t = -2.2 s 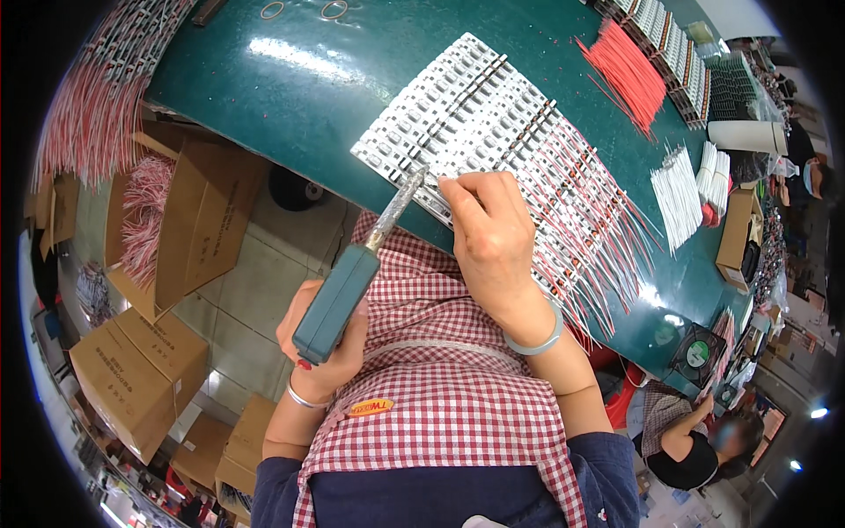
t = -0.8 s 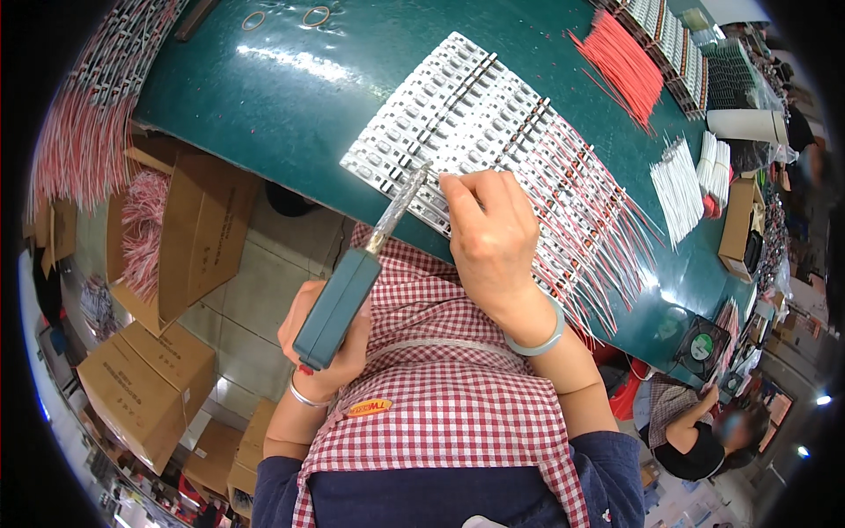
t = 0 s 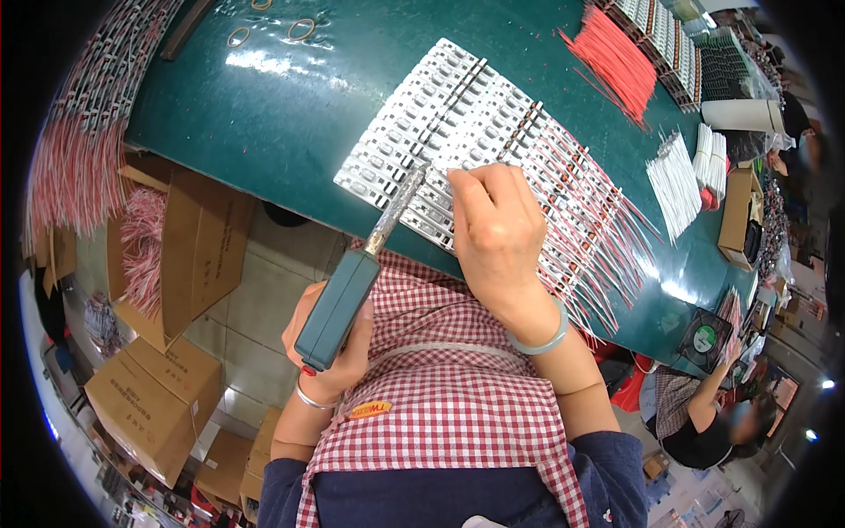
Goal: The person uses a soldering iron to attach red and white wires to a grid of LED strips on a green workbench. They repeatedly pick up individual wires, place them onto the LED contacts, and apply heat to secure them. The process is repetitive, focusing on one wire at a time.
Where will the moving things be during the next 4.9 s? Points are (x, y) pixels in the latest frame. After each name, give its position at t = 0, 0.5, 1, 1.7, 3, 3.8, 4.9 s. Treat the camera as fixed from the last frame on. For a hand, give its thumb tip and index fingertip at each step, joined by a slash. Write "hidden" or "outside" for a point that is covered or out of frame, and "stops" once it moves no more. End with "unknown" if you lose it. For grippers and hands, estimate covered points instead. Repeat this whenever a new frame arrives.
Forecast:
dark green soldering gun: (345, 292) (348, 291) (301, 282) (305, 268) (328, 269) (357, 272) (351, 272)
small bunch of white wires: hidden hidden hidden (665, 179) (452, 154) (448, 158) (455, 152)
left hand: (363, 308)/(353, 293) (363, 306)/(356, 294) (329, 296)/(314, 271) (338, 284)/(323, 258) (359, 297)/(332, 266) (370, 293)/(360, 279) (369, 292)/(359, 272)
right hand: (466, 197)/(457, 177) (461, 194)/(457, 178) (629, 184)/(638, 165) (662, 183)/(663, 180) (474, 187)/(460, 157) (471, 194)/(458, 158) (479, 184)/(469, 150)

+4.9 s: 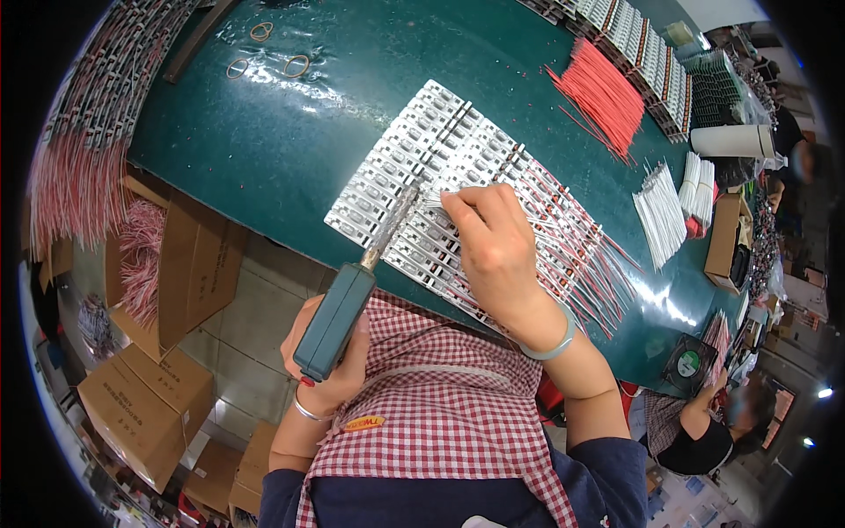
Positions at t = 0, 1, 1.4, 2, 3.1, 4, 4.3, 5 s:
dark green soldering gun: (342, 304) (339, 301) (348, 293) (359, 290) (342, 296) (349, 275) (358, 277) (357, 276)
small bunch of white wires: (441, 194) (439, 193) (449, 184) (447, 183) (446, 183) (452, 175) stops
left hand: (358, 322)/(349, 304) (358, 322)/(349, 305) (364, 311)/(355, 291) (369, 307)/(361, 295) (360, 312)/(350, 296) (373, 305)/(357, 281) (374, 305)/(363, 287) (372, 304)/(362, 287)
right hand: (463, 225)/(454, 193) (460, 226)/(449, 194) (471, 217)/(461, 183) (463, 216)/(455, 183) (460, 215)/(456, 185) (467, 205)/(462, 177) stops

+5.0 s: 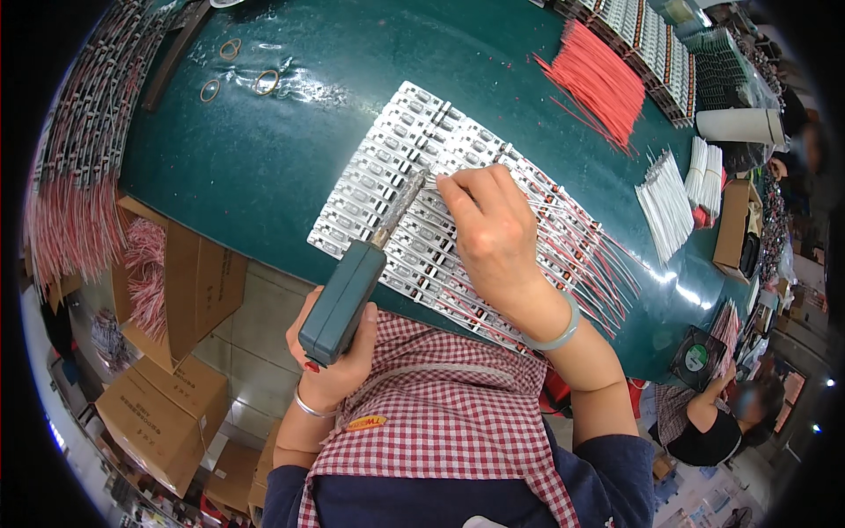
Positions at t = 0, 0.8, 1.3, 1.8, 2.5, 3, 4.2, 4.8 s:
dark green soldering gun: (351, 284) (337, 283) (357, 271) (335, 287) (350, 264) (359, 258) (348, 250) (341, 251)
small bunch of white wires: (438, 177) (445, 170) (444, 167) (443, 169) (449, 156) (448, 156) (455, 148) (453, 147)
left hand: (368, 311)/(357, 295) (365, 316)/(349, 292) (375, 301)/(361, 284) (364, 314)/(348, 293) (372, 294)/(357, 271) (377, 289)/(368, 271) (373, 286)/(363, 267) (364, 280)/(354, 263)
right hand: (454, 207)/(449, 179) (465, 200)/(457, 174) (459, 197)/(456, 170) (460, 199)/(456, 173) (463, 185)/(459, 159) (464, 186)/(459, 160) (474, 177)/(464, 150) (473, 179)/(464, 151)

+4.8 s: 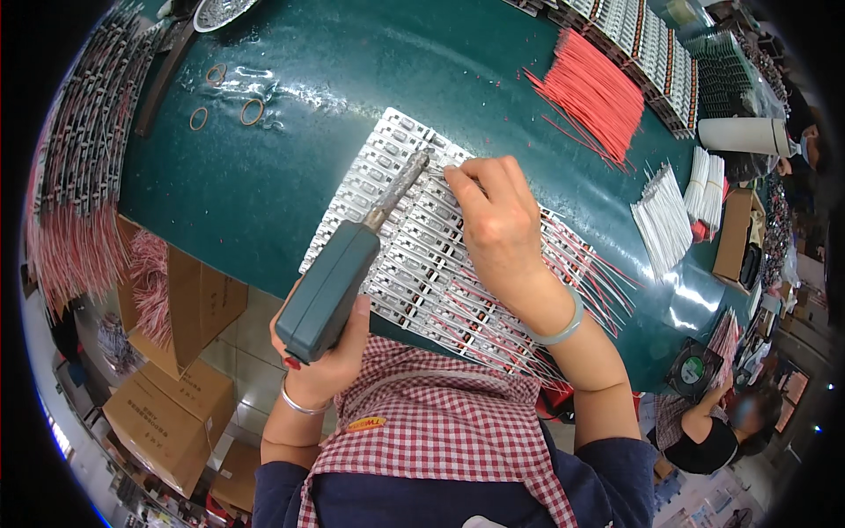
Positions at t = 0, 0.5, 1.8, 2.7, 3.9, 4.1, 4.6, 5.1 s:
dark green soldering gun: (337, 273) (336, 265) (320, 273) (316, 256) (356, 242) (352, 240) (101, 122) (164, 217)
small bunch of white wires: (445, 168) (452, 164) (455, 157) (640, 211) (451, 147) (449, 146) hidden hidden
left hand: (360, 301)/(349, 285) (364, 297)/(351, 280) (352, 301)/(333, 269) (353, 290)/(338, 261) (381, 280)/(369, 267) (374, 282)/(361, 270) (141, 126)/(137, 128) (213, 233)/(198, 215)
right hand: (465, 199)/(456, 173) (473, 196)/(463, 170) (471, 189)/(462, 165) (625, 195)/(628, 181) (461, 157)/(467, 156) (461, 157)/(466, 154) (463, 161)/(468, 154) (573, 116)/(574, 105)

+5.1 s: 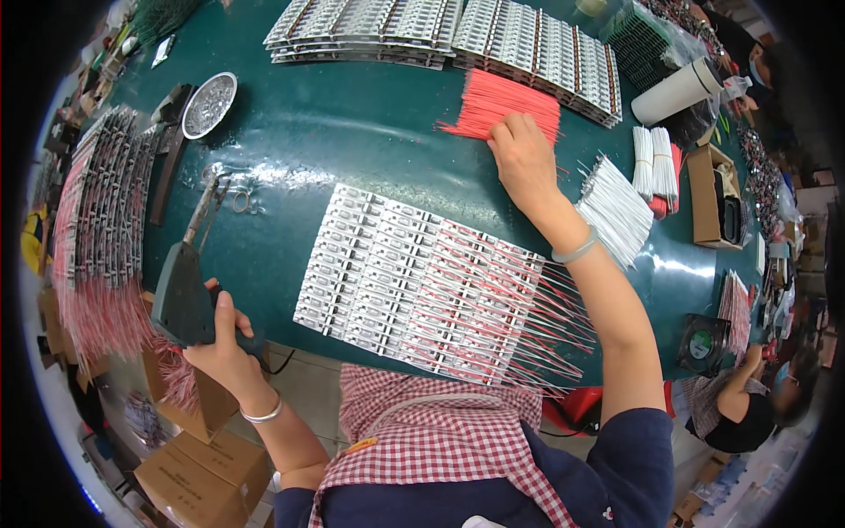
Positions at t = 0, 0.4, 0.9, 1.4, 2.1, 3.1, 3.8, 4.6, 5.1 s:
dark green soldering gun: (186, 284) (206, 294) (211, 316) (261, 301) (335, 283) (321, 288) (335, 281) (299, 281) (159, 156)
small bunch of red wires: (502, 128) (503, 125) (481, 129) (460, 200) (448, 208) stops
left hand: (224, 295)/(211, 282) (245, 307)/(227, 292) (251, 328)/(222, 306) (301, 322)/(276, 292) (358, 310)/(347, 303) (352, 314)/(341, 304) (358, 311)/(348, 302) (328, 302)/(313, 294) (184, 167)/(177, 164)
right hand: (500, 145)/(497, 135) (507, 136)/(500, 128) (459, 182)/(448, 177) (429, 202)/(412, 194) (423, 216)/(405, 202) (418, 220)/(407, 205) stops

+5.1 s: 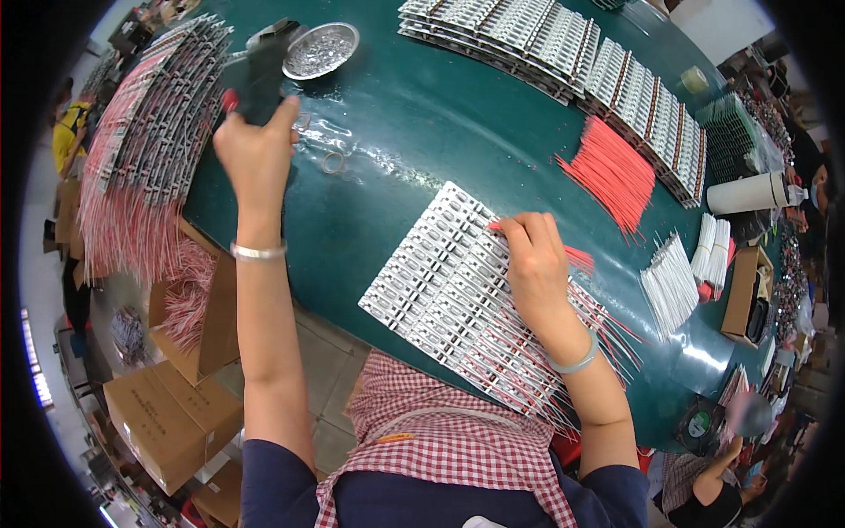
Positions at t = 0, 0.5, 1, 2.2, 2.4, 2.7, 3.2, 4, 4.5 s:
dark green soldering gun: (263, 79) (331, 253) (400, 285) (398, 293) (400, 294) (402, 299) (408, 300) (407, 300) (386, 305)
small bunch of red wires: (541, 242) (547, 245) (535, 250) (535, 250) (535, 256) stops
left hand: (289, 102)/(279, 95) (367, 292)/(350, 246) (417, 317)/(408, 302) (416, 320)/(405, 305) (416, 322)/(405, 306) (414, 327)/(404, 309) (415, 328)/(409, 313) (416, 329)/(409, 313) (406, 330)/(397, 313)
right hand: (512, 244)/(506, 226) (518, 243)/(512, 225) (507, 251)/(502, 231) (506, 251)/(503, 232) (504, 257)/(501, 237) stops

